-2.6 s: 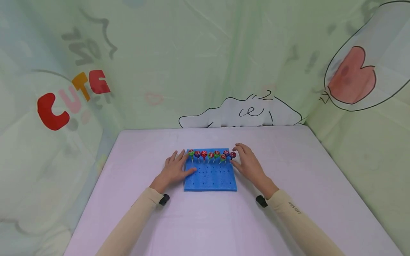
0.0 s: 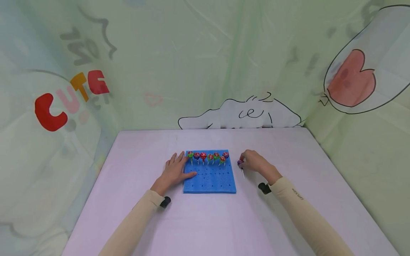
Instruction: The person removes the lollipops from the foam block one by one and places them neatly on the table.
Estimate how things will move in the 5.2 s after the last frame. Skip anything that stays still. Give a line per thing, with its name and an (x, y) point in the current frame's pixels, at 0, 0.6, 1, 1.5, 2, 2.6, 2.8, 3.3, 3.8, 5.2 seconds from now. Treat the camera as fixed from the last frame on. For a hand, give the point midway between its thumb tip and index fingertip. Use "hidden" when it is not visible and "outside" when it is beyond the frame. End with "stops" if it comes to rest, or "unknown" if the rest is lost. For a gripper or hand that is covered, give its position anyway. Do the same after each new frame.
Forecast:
right hand: (249, 163) (249, 163) (248, 160) (246, 157) (238, 155) (235, 155) (235, 155) (235, 156) (236, 155) (240, 160)

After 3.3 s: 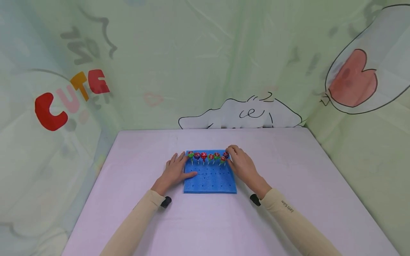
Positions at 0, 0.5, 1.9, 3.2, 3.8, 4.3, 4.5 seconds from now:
purple lollipop: (226, 155) (226, 154) (230, 160) (241, 161) (245, 161) (247, 161) (248, 162)
right hand: (236, 156) (236, 155) (240, 160) (250, 161) (255, 162) stops

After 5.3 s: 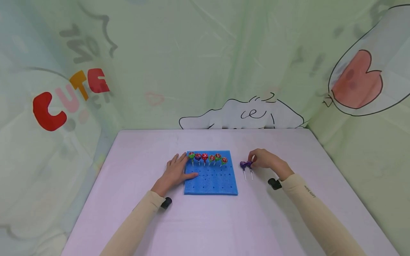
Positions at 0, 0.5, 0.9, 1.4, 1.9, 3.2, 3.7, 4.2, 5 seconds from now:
right hand: (259, 164) (259, 162) (258, 161) (252, 159) (245, 159) (233, 162) (233, 161) (234, 158) (232, 162)

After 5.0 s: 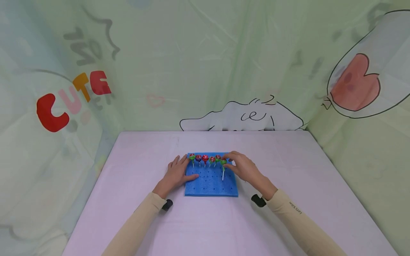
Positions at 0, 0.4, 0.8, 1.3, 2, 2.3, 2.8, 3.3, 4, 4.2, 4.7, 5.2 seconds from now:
green lollipop: (224, 162) (226, 166) (226, 166) (230, 166) (238, 166) (242, 167) (249, 166) (255, 166) (259, 166) stops
right hand: (232, 163) (234, 166) (234, 167) (239, 166) (247, 166) (251, 166) (258, 166) (264, 166) (267, 166) stops

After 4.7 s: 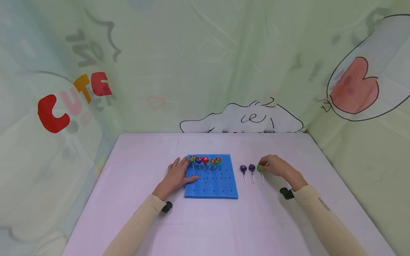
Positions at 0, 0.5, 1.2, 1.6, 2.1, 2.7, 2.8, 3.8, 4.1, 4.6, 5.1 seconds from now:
right hand: (268, 168) (267, 168) (267, 167) (266, 165) (262, 163) (246, 162) (244, 162) (227, 161) stops

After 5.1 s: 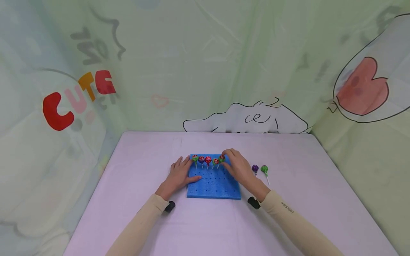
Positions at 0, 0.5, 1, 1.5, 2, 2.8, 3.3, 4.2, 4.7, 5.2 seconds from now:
green lollipop: (222, 159) (223, 157) (225, 159) (230, 162) (234, 163) (244, 163) (247, 164) (254, 166) (260, 168) (264, 169)
right hand: (231, 159) (233, 158) (235, 160) (239, 163) (244, 164) (254, 164) (257, 165) (265, 166) (270, 168) (274, 171)

